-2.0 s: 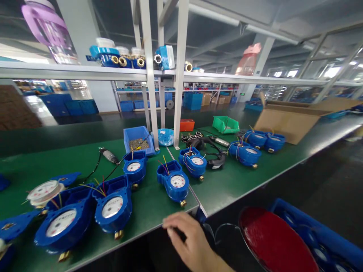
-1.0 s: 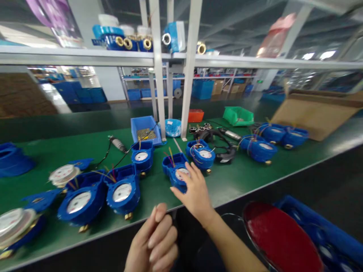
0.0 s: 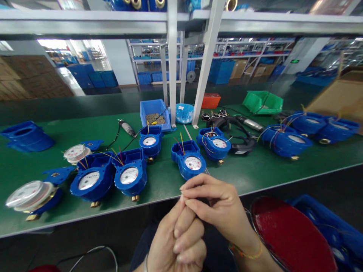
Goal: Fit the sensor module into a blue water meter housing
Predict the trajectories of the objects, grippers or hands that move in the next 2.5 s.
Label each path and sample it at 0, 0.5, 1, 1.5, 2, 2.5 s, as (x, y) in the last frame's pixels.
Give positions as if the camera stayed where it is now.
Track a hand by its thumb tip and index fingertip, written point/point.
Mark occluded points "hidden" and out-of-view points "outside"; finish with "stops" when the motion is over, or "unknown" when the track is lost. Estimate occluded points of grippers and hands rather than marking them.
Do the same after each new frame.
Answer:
left hand: (187, 200)/(174, 231) (185, 197)/(176, 227) (185, 195)/(177, 226) (185, 195)/(184, 225) (184, 194)/(181, 223) (183, 193)/(180, 222)

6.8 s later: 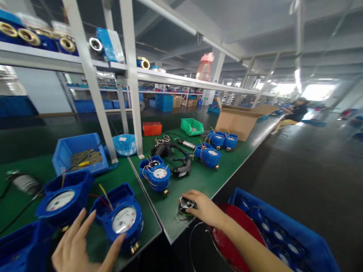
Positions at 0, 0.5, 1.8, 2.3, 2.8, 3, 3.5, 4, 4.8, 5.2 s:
black sensor module with wires: (187, 206) (159, 203) (115, 191) (115, 191) (115, 193) (115, 193) (112, 193) (114, 192) (109, 197) (110, 197)
left hand: (114, 228)/(88, 210) (110, 198)/(102, 187) (111, 231)/(114, 221) unknown
right hand: (187, 209)/(180, 197) (158, 212)/(153, 191) (115, 196)/(105, 189) (116, 196)/(105, 190) (114, 198)/(102, 191) (114, 199)/(101, 191) (112, 198)/(100, 191) (117, 198)/(105, 190) (111, 195)/(104, 196) (115, 195)/(109, 199)

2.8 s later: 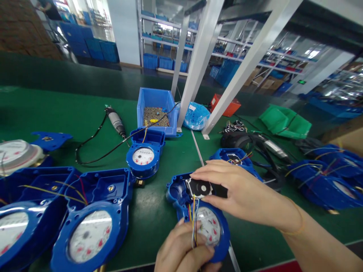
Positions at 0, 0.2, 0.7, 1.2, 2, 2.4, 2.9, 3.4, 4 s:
blue water meter housing: (200, 217) (200, 217) (199, 217) (199, 218) (199, 216) (201, 217) (199, 214) (190, 229) (185, 225)
black sensor module with wires: (203, 188) (202, 187) (201, 187) (203, 188) (196, 189) (196, 189) (194, 196) (190, 204) (187, 200)
left hand: (214, 256)/(212, 252) (211, 255)/(209, 255) (211, 256)/(208, 255) (213, 259)/(209, 255) (209, 257)/(208, 253) (204, 257)/(195, 242) (210, 230)/(168, 188) (189, 233)/(159, 188) (180, 231)/(160, 187)
right hand: (203, 195)/(191, 178) (201, 196)/(189, 177) (200, 195)/(189, 177) (204, 195)/(192, 178) (206, 194)/(193, 187) (206, 193)/(192, 189) (213, 200)/(200, 194) (202, 213)/(187, 201) (181, 201)/(180, 187)

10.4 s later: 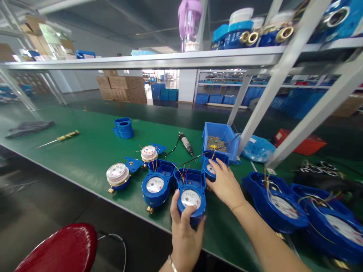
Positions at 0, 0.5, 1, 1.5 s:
blue water meter housing: (215, 166) (217, 169) (226, 201) (228, 200)
blue water meter housing: (191, 196) (188, 187) (189, 182) (190, 182)
left hand: (196, 214)/(194, 208) (194, 204)/(191, 196) (195, 201)/(190, 188) (163, 199)/(136, 185)
right hand: (206, 176)/(210, 160) (210, 180)/(211, 162) (222, 217)/(217, 191) (223, 215)/(219, 191)

